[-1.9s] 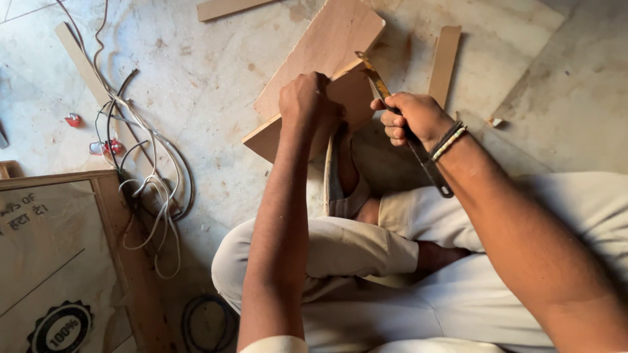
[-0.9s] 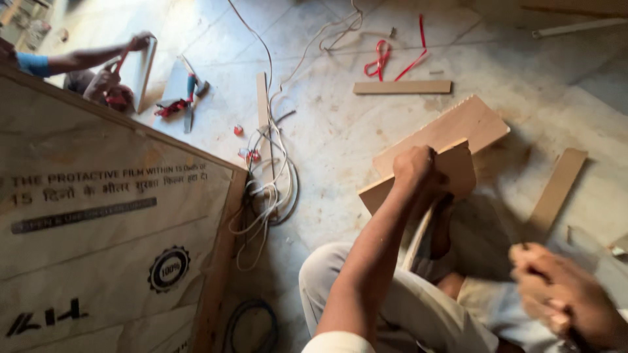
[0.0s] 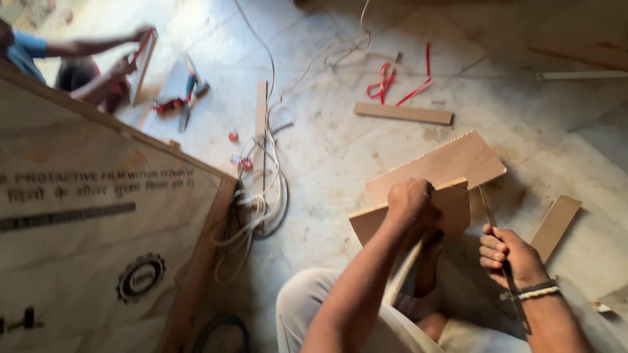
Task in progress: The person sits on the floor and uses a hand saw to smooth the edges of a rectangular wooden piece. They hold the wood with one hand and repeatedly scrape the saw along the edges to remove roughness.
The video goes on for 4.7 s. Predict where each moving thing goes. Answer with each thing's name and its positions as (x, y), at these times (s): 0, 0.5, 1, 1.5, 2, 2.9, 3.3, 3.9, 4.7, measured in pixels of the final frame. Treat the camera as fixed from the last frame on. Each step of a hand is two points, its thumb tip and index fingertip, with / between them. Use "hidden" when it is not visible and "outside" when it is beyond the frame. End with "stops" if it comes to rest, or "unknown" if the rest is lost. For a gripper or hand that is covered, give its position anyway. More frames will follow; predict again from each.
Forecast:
hacksaw blade: (503, 260) (520, 248) (495, 226) (458, 329) (501, 256) (488, 219) (468, 340) (499, 246) (461, 294)
rectangular plywood piece with one white face: (412, 218) (406, 208) (405, 207) (405, 201) (409, 209) (406, 208) (409, 201) (409, 206) (404, 202)
left hand: (436, 217)/(427, 202) (434, 209)/(425, 193) (435, 209)/(429, 192) (422, 209)/(409, 196) (432, 207)/(423, 190) (437, 212)/(431, 195) (425, 193)/(412, 186) (436, 203)/(431, 188) (421, 189)/(412, 185)
right hand: (494, 230)/(489, 232) (516, 218)/(503, 209) (476, 203)/(473, 206) (454, 312)/(447, 327) (490, 228)/(486, 232) (474, 198)/(472, 202) (473, 295)/(466, 310) (489, 220)/(486, 224) (462, 255)/(459, 265)

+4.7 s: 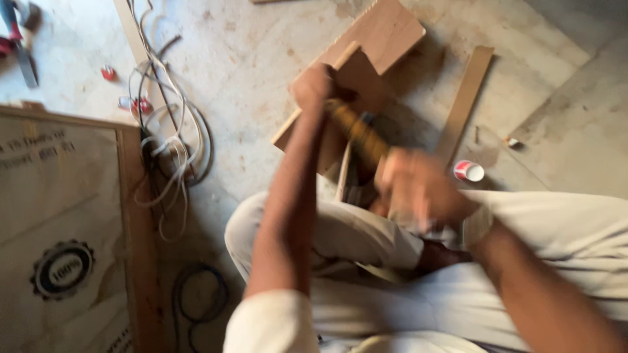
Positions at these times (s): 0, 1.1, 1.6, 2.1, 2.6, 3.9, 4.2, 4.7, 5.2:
hacksaw blade: (402, 181) (423, 110) (418, 138) (456, 179) (417, 111) (411, 95) (408, 203) (428, 155) (409, 104)
left hand: (345, 88)/(335, 87) (363, 107)/(356, 92) (362, 94)/(355, 84) (352, 97)/(339, 83) (356, 104)/(340, 95) (364, 104)/(358, 95) (352, 94)/(334, 86) (355, 99)/(339, 88) (362, 104)/(346, 92)
right hand: (396, 143)/(395, 154) (402, 87)/(401, 92) (398, 95)/(400, 107) (446, 149)/(440, 161) (401, 88)/(399, 95) (395, 78)/(395, 82) (405, 159)/(410, 178) (420, 128)/(412, 136) (392, 86)/(390, 92)

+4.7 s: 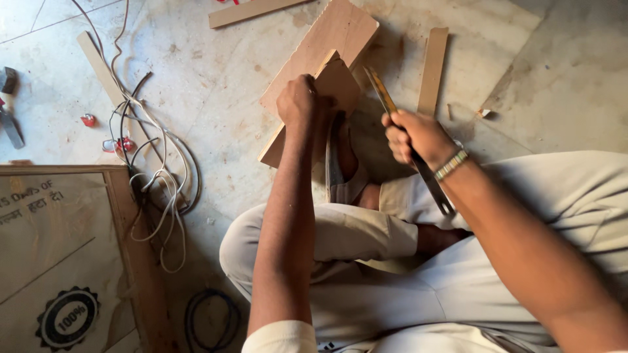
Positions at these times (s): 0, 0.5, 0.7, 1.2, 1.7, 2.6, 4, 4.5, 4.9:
hacksaw blade: (408, 140) (382, 94) (380, 91) (410, 175) (415, 137) (366, 93) (378, 87) (382, 95) (370, 98)
left hand: (330, 98)/(312, 90) (336, 102)/(319, 93) (335, 104)/(320, 94) (334, 93)/(322, 81) (332, 97)/(316, 85) (332, 99)/(322, 91) stops
right hand: (396, 115)/(389, 124) (362, 79)/(361, 85) (358, 75)/(357, 80) (396, 147)/(401, 163) (402, 113)/(394, 121) (352, 77)/(351, 85) (360, 71)/(358, 73) (365, 77)/(363, 83) (361, 80)/(357, 88)

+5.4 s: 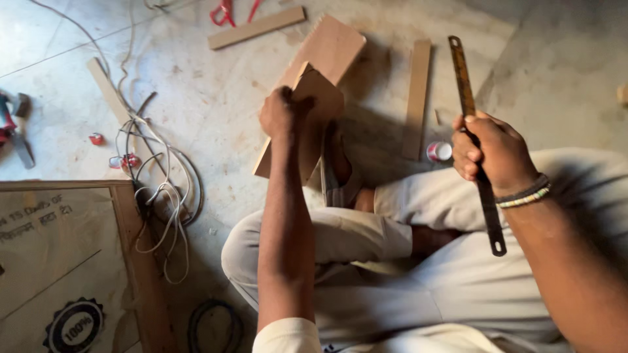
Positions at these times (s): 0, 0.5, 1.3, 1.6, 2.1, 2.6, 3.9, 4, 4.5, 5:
hacksaw blade: (477, 146) (462, 149) (458, 147) (456, 139) (452, 143) (454, 147) (556, 121) (547, 118) (538, 104) (511, 93)
rectangular plywood piece with one white face: (302, 126) (342, 101) (383, 159) (345, 167) (405, 142) (426, 109) (477, 54) (473, 55) (494, 56) (446, 69)
left hand: (316, 105)/(296, 106) (337, 58)/(315, 63) (345, 103)/(376, 84) (344, 75)/(365, 126) (357, 58)/(373, 76) (376, 85)/(360, 92) (348, 53)/(386, 63) (372, 60)/(396, 60) (416, 77)/(407, 39) (465, 115)/(485, 78)
right hand: (471, 119)/(460, 130) (456, 121)/(445, 126) (450, 130)/(439, 134) (447, 123)/(437, 127) (454, 115)/(438, 119) (445, 127)/(443, 144) (579, 66)/(579, 75) (563, 72)/(562, 79) (545, 79)/(539, 81) (485, 81)/(490, 59)

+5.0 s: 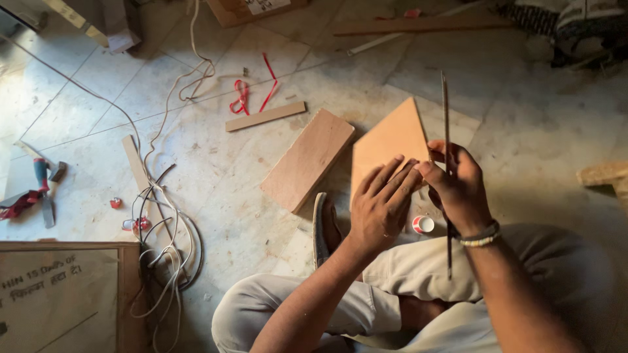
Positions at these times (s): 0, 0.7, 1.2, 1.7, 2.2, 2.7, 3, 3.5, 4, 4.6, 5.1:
hacksaw blade: (447, 176) (419, 175) (431, 181) (376, 212) (357, 202) (361, 202) (359, 191) (349, 199) (376, 226) (352, 181) (358, 183)
rectangular plywood piece with one white face: (391, 157) (361, 179) (331, 164) (299, 190) (292, 193) (295, 192) stops
left hand: (408, 195)/(417, 166) (366, 193)/(356, 147) (317, 168)/(311, 161) (304, 186)/(292, 180) (313, 186)/(299, 184) (315, 185)/(304, 179) (313, 184)/(302, 183) (315, 185)/(302, 182) (312, 185)/(297, 182) (315, 187)/(303, 183) (312, 189)/(303, 185)
right hand: (423, 167)/(428, 148) (402, 188)/(404, 163) (417, 170)/(416, 168) (374, 201)/(360, 204) (349, 182)/(340, 190) (346, 178)/(344, 189) (338, 167)/(340, 175) (333, 174)/(339, 187) (367, 200)/(362, 211) (335, 162)/(335, 168) (339, 166)/(341, 173)

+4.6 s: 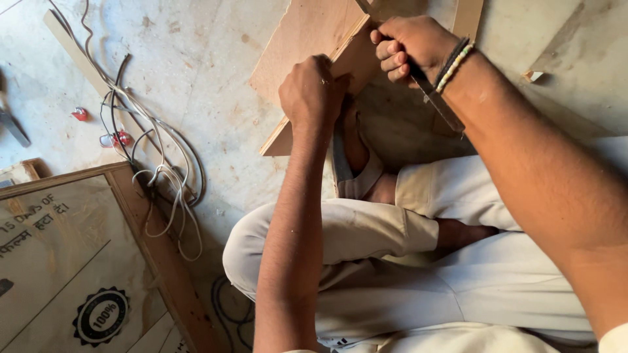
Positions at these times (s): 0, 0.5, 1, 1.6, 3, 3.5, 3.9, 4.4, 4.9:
hacksaw blade: (407, 61) (418, 63) (410, 92) (417, 98) (487, 149) (407, 88) (391, 73) (381, 62) (442, 132)
left hand: (350, 76)/(332, 71) (346, 78)/(331, 74) (348, 70)/(333, 64) (340, 73)/(321, 61) (335, 65)/(326, 61) (334, 72)/(321, 66) (337, 76)/(317, 76) (335, 77)/(316, 76) (331, 68)/(314, 65)
right hand: (381, 29)/(381, 39) (388, 35)/(390, 48) (383, 57)/(392, 77) (403, 69)/(403, 83) (471, 119)/(463, 146) (383, 61)/(385, 77) (366, 32)/(367, 50) (355, 30)/(358, 48) (425, 97)/(423, 118)

